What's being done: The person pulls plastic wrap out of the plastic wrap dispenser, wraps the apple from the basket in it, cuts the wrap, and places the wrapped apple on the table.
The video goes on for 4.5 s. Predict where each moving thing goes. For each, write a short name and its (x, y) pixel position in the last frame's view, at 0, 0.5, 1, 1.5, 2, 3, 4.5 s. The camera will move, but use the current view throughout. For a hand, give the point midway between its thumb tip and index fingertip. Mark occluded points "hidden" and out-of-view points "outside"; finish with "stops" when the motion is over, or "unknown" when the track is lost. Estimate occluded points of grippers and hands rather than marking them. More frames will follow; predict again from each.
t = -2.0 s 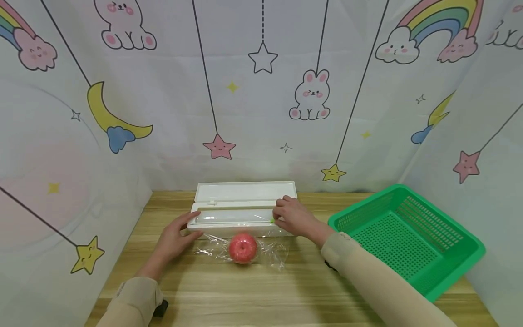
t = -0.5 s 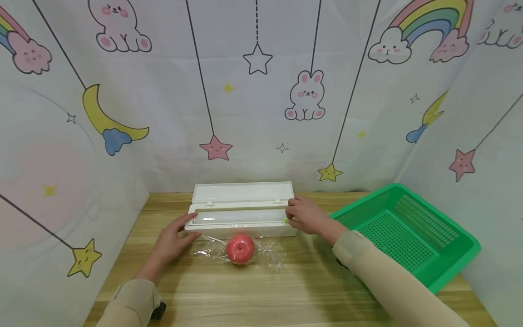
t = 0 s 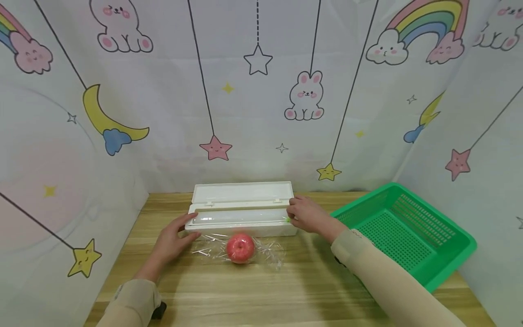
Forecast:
left hand: (195, 222) (197, 222) (195, 222) (192, 221) (208, 238) (230, 246) (238, 252)
right hand: (287, 218) (292, 218) (291, 219) (270, 222) (241, 247) (235, 246) (239, 249)

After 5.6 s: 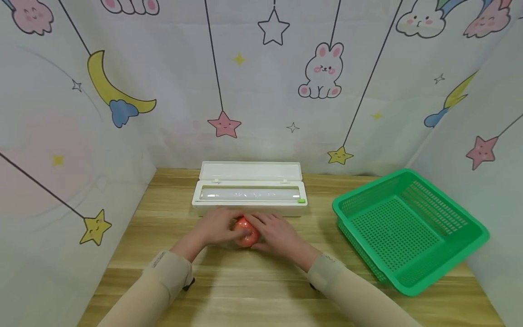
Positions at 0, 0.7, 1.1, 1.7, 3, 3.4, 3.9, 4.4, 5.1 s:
red apple: (246, 231) (246, 233) (245, 232) (247, 232) (244, 231) (245, 231) (244, 227) (241, 220) (246, 220)
clear plastic wrap sheet: (246, 232) (246, 234) (245, 234) (247, 233) (248, 230) (250, 230) (254, 229) (251, 219) (253, 218)
right hand: (244, 229) (244, 230) (246, 230) (247, 231) (249, 228) (253, 227) (265, 222) (274, 229) (261, 219)

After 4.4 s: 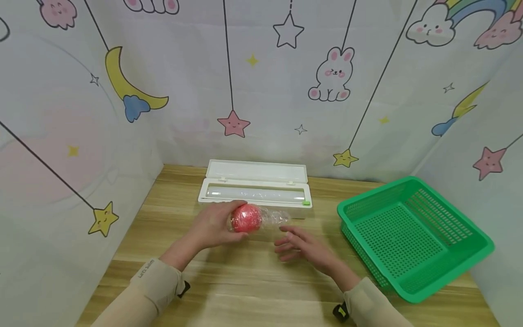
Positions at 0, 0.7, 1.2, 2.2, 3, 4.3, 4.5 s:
red apple: (247, 218) (252, 218) (253, 222) (255, 226) (259, 236) stops
clear plastic wrap sheet: (257, 218) (259, 218) (259, 219) (255, 226) (259, 236) stops
left hand: (244, 218) (248, 219) (250, 223) (256, 229) (260, 234) (257, 235) (257, 231)
right hand: (279, 229) (267, 219) (273, 205) (253, 215) (257, 232) (257, 237) (257, 237)

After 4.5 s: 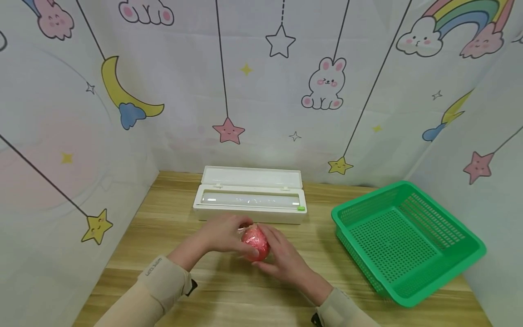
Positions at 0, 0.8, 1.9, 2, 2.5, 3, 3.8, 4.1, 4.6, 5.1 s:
red apple: (255, 243) (261, 235) (260, 228) (260, 228) (261, 225) (262, 222) (264, 219) stops
clear plastic wrap sheet: (254, 242) (260, 235) (260, 228) (260, 228) (261, 225) (262, 222) (264, 219) stops
left hand: (251, 237) (250, 228) (246, 218) (245, 217) (247, 213) (247, 209) (252, 208) (256, 207) (256, 205) (255, 202)
right hand: (252, 243) (258, 235) (257, 228) (257, 228) (258, 224) (259, 222) (260, 218) stops

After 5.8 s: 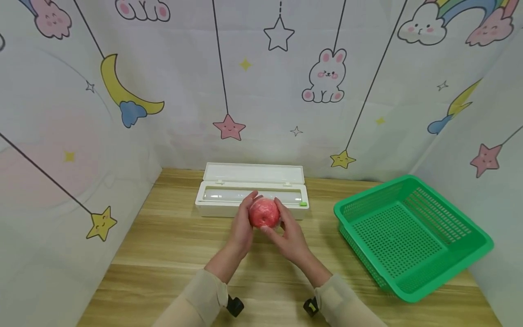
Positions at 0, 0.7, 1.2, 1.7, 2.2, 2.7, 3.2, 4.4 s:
red apple: (264, 214) (269, 215) (272, 224) (274, 230) (272, 238) (271, 244) (268, 252) (266, 261)
clear plastic wrap sheet: (264, 214) (269, 215) (272, 224) (274, 230) (272, 238) (271, 244) (268, 252) (266, 261)
left hand: (251, 194) (256, 199) (258, 210) (259, 224) (263, 237) (263, 243) (261, 250) (259, 258)
right hand: (264, 212) (267, 211) (272, 218) (275, 224) (273, 231) (272, 236) (269, 242) (268, 248)

